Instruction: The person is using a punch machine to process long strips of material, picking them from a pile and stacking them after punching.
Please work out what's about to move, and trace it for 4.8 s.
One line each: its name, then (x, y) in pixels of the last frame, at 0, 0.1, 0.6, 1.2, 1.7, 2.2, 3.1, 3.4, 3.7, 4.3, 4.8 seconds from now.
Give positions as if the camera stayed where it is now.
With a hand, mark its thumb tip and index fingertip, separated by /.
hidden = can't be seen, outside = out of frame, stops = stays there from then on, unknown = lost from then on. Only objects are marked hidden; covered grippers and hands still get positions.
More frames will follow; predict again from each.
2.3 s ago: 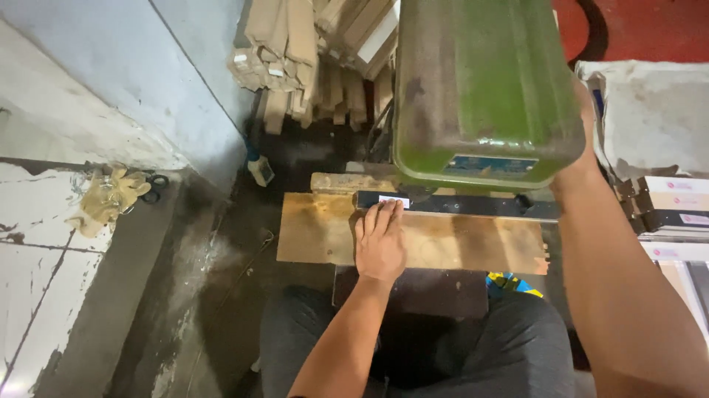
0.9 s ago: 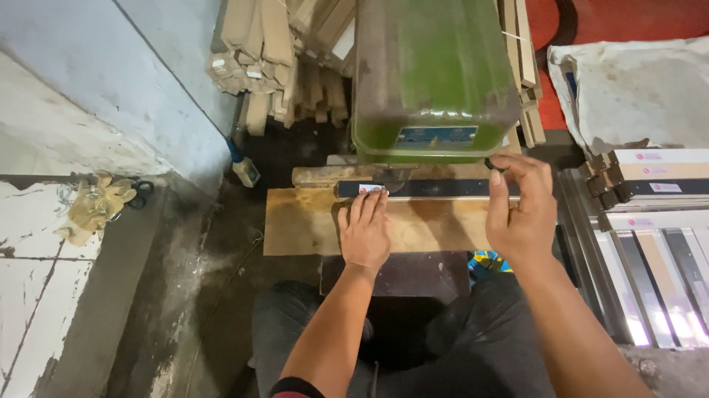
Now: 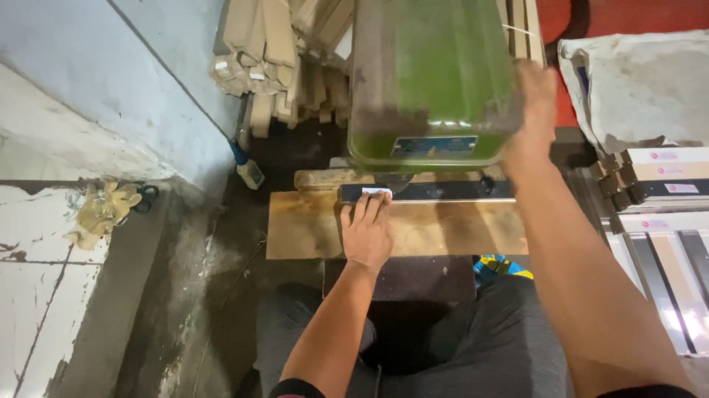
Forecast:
black-faced wooden strips with white label: (442, 191) (442, 191) (446, 190) (456, 194) (486, 193) (485, 188) (478, 187) (478, 185) (483, 189) (481, 190) (478, 193)
machine feed lever with black knobs: (487, 184) (503, 159) (474, 188) (474, 188) (474, 188) (474, 188) (478, 184) (501, 176) (456, 188) (494, 171) (495, 172)
left hand: (383, 216)/(388, 196) (384, 214)/(388, 196) (383, 213)/(385, 196) (352, 201)/(356, 202) (379, 195)/(384, 197) (377, 195)/(383, 201) (380, 193)/(376, 195) (377, 192)/(377, 195) (377, 199)/(379, 197) (378, 197)/(379, 196) (380, 192)/(379, 201)
right hand: (510, 73)/(497, 73) (512, 86)/(487, 86) (525, 186)/(505, 188) (563, 198)/(559, 198) (590, 203)/(589, 202) (582, 197)/(587, 195) (459, 141)/(456, 148) (483, 112)/(473, 105) (517, 102)/(513, 79) (502, 199)/(499, 170) (496, 189)/(499, 165)

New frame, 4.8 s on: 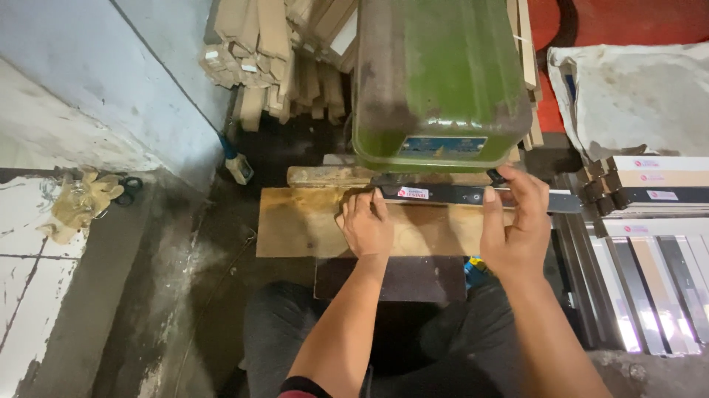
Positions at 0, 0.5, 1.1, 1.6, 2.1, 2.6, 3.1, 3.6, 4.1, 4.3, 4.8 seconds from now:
black-faced wooden strips with white label: (474, 196) (474, 194) (483, 195) (481, 194) (480, 193) (415, 207) (346, 195) (345, 191) stops
machine feed lever with black knobs: (497, 176) (461, 181) (481, 185) (476, 191) (476, 191) (476, 191) (476, 191) (476, 191) (476, 191) (476, 193) (471, 188)
left hand: (377, 193)/(374, 202) (377, 194)/(376, 202) (377, 195)/(375, 201) (377, 194)/(375, 201) (376, 194)/(376, 202) (308, 208)/(310, 217) (238, 207)/(238, 209) (241, 196)/(244, 197) (343, 201)/(341, 187) (371, 211)/(371, 191) (370, 213)/(372, 189)
right hand: (497, 193)/(502, 169) (526, 128)/(532, 119) (483, 101)/(474, 106) (553, 205)/(572, 182) (582, 200)/(578, 197) (523, 219)/(522, 218) (448, 200)/(450, 195) (447, 198)/(452, 194) (496, 184)/(483, 193) (480, 194)/(473, 198) (458, 124)/(447, 124)

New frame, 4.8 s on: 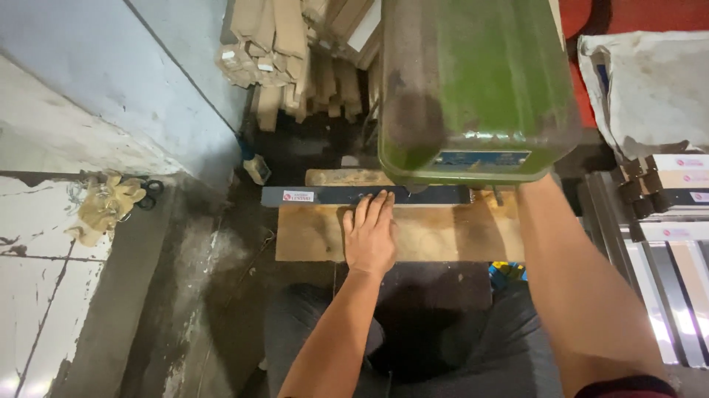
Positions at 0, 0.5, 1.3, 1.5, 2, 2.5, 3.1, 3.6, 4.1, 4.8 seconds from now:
black-faced wooden strips with white label: (366, 195) (365, 198) (365, 199) (366, 199) (367, 199) (367, 197) (366, 199) (365, 197) (321, 202) (321, 198)
machine feed lever with black knobs: (497, 196) (497, 209) (530, 185) (530, 186) (486, 192) (510, 201) (506, 198) stops
left hand: (388, 220)/(391, 195) (392, 224)/(390, 197) (393, 226)/(400, 201) (393, 226)/(400, 201) (396, 226)/(399, 199) (397, 225)/(399, 200) (395, 225)/(401, 202) (273, 203)/(257, 200) (224, 214)/(215, 213) (246, 202)/(221, 196)
right hand: (484, 128)/(472, 128) (559, 120)/(551, 88) (533, 217)/(534, 188) (533, 214)/(534, 188) (565, 157)/(576, 138) (560, 85)/(554, 90) (509, 195)/(496, 199) (468, 204)/(468, 204) (419, 206)/(422, 204) (428, 209)/(429, 204)

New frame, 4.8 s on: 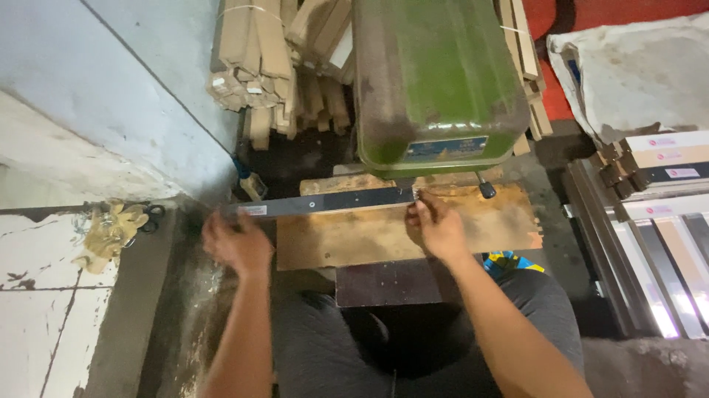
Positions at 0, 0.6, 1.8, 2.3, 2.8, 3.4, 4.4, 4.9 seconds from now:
machine feed lever with black knobs: (486, 189) (483, 191) (465, 184) (501, 168) (502, 170) (462, 181) (488, 188) (488, 189)
left hand: (245, 213)/(221, 210) (389, 230)/(385, 203) (389, 228)/(385, 201) (390, 229)/(390, 201) (390, 230)/(390, 200) (393, 228)/(389, 198) (388, 224)/(385, 198) (231, 212)/(220, 219)
right hand: (417, 205)/(419, 200) (479, 197)/(473, 218) (523, 133)/(516, 101) (519, 194)/(505, 169) (517, 187)/(503, 169) (529, 118)/(528, 107) (476, 200)/(460, 197) (401, 201)/(409, 200)

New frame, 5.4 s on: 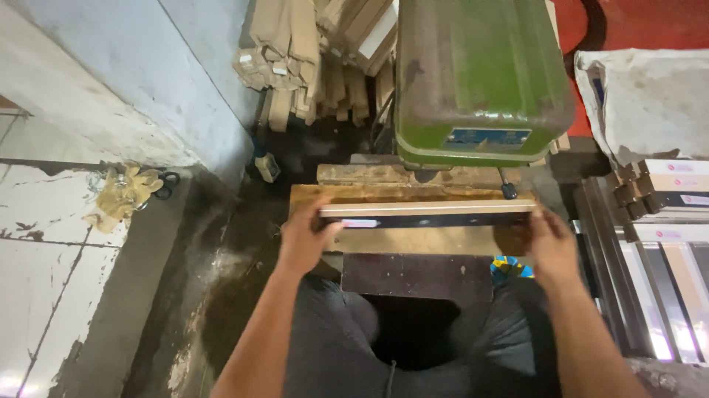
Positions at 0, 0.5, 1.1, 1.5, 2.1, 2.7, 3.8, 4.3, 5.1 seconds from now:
black-faced wooden strips with white label: (427, 213) (478, 200) (483, 198) (479, 198) (480, 197) (480, 190) (477, 190) (480, 190) (375, 201)
left hand: (343, 223)/(328, 201) (395, 202)/(388, 182) (396, 203)/(391, 183) (395, 205)/(393, 183) (394, 205)/(392, 183) (390, 198)/(390, 183) (387, 196)/(389, 181) (389, 197)/(389, 183) (288, 207)/(281, 190)
right hand: (531, 210)/(530, 209) (579, 203)/(577, 202) (538, 198)/(529, 187) (494, 179)/(496, 188) (509, 203)/(487, 203) (496, 207)/(490, 207) (501, 175)/(500, 171) (562, 208)/(557, 175) (456, 223)/(460, 199)

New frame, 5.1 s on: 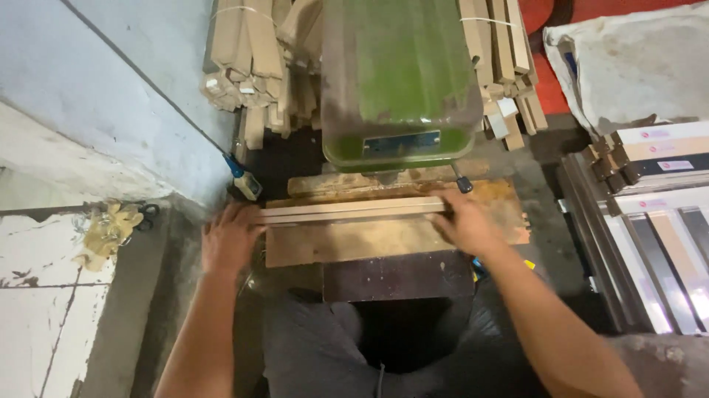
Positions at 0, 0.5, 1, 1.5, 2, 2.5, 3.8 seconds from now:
black-faced wooden strips with white label: (348, 209) (332, 205) (330, 206) (328, 206) (329, 205) stops
machine feed lever with black knobs: (464, 185) (464, 185) (464, 185) (461, 188) (481, 178) (463, 187) (465, 187)
left hand: (265, 226)/(256, 210) (382, 214)/(371, 189) (383, 209)/(370, 191) (383, 209)/(370, 192) (379, 206)/(370, 190) (380, 203)/(374, 187) (378, 201)/(376, 187)
right hand: (431, 221)/(432, 196) (412, 209)/(423, 187) (412, 209)/(424, 181) (464, 189)/(464, 185) (441, 152)/(444, 163) (469, 183)/(465, 197) (489, 199)/(474, 213)

